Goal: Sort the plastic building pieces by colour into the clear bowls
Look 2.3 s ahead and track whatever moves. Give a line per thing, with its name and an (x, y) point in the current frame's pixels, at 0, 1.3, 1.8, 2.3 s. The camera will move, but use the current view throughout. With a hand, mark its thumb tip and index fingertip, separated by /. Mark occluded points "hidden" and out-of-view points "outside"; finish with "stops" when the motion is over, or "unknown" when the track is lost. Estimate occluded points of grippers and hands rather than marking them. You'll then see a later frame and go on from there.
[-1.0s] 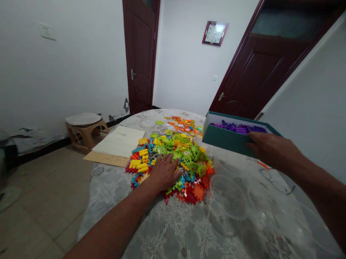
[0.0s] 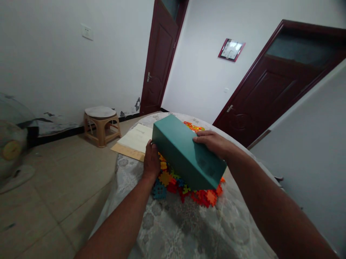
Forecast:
teal cardboard box: (187, 151) (205, 141) (219, 132) (237, 121)
heap of purple plastic building pieces: hidden (187, 150) (196, 164) (196, 164)
left hand: (153, 146)/(154, 139) (172, 156)/(171, 148) (174, 157)/(172, 147) (175, 158)/(174, 150)
right hand: (192, 141)/(196, 144) (212, 141)/(208, 145) unknown

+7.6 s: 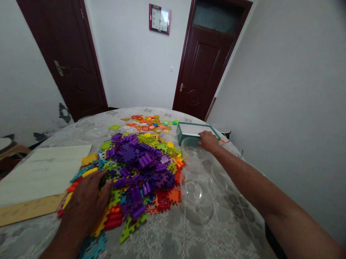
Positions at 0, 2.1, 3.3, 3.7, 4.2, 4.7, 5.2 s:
left hand: (111, 183)/(109, 173) (111, 180)/(109, 175) (112, 181)/(110, 173) (119, 184)/(116, 176) (126, 183)/(124, 172) (146, 167)/(147, 155) (156, 152)/(152, 146)
right hand: (199, 142)/(199, 136) (260, 201)/(260, 191) (200, 214)/(196, 204) (199, 217)/(196, 213) (169, 216)/(163, 200) (153, 202)/(151, 184) (155, 201)/(151, 186)

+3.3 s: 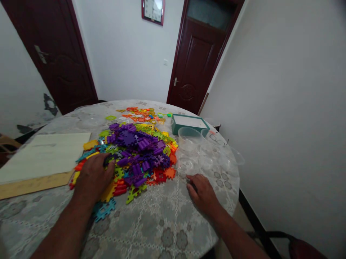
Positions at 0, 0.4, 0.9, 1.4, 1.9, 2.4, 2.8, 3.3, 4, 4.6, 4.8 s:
heap of purple plastic building pieces: (136, 150) (136, 150) (140, 153) (140, 151) (142, 152) (144, 150) (143, 147) (144, 146) (151, 143) (147, 149) (147, 149)
left hand: (116, 161)/(113, 156) (122, 163)/(118, 158) (128, 162)/(125, 154) (145, 150)/(145, 140) (152, 139)/(148, 135) (134, 149)/(134, 142) (134, 161)/(132, 155) (144, 171)/(138, 153) (149, 154)/(147, 145) (119, 208)/(106, 181) (126, 214)/(111, 185)
right hand: (190, 185)/(187, 179) (189, 187)/(186, 185) (165, 187)/(160, 176) (152, 178)/(149, 164) (152, 178)/(149, 166) (156, 172)/(154, 162) (160, 167)/(157, 157) (161, 166)/(155, 159) (157, 171)/(151, 167) (152, 183)/(146, 177) (145, 214)/(138, 201)

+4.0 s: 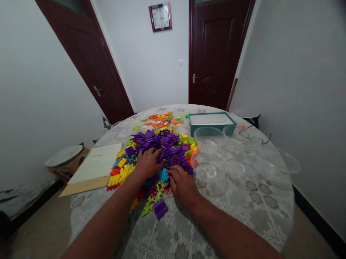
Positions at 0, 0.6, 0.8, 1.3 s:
heap of purple plastic building pieces: (163, 148) (159, 156) stops
purple ridged plastic piece: (161, 209) (161, 209) (160, 213) (163, 192)
left hand: (164, 159)/(162, 150) (139, 210)/(128, 185) (147, 217)/(132, 188) (152, 192)/(142, 173)
right hand: (171, 177)/(166, 173) (163, 191)/(159, 184) (159, 222)/(153, 207) (164, 198)/(157, 182)

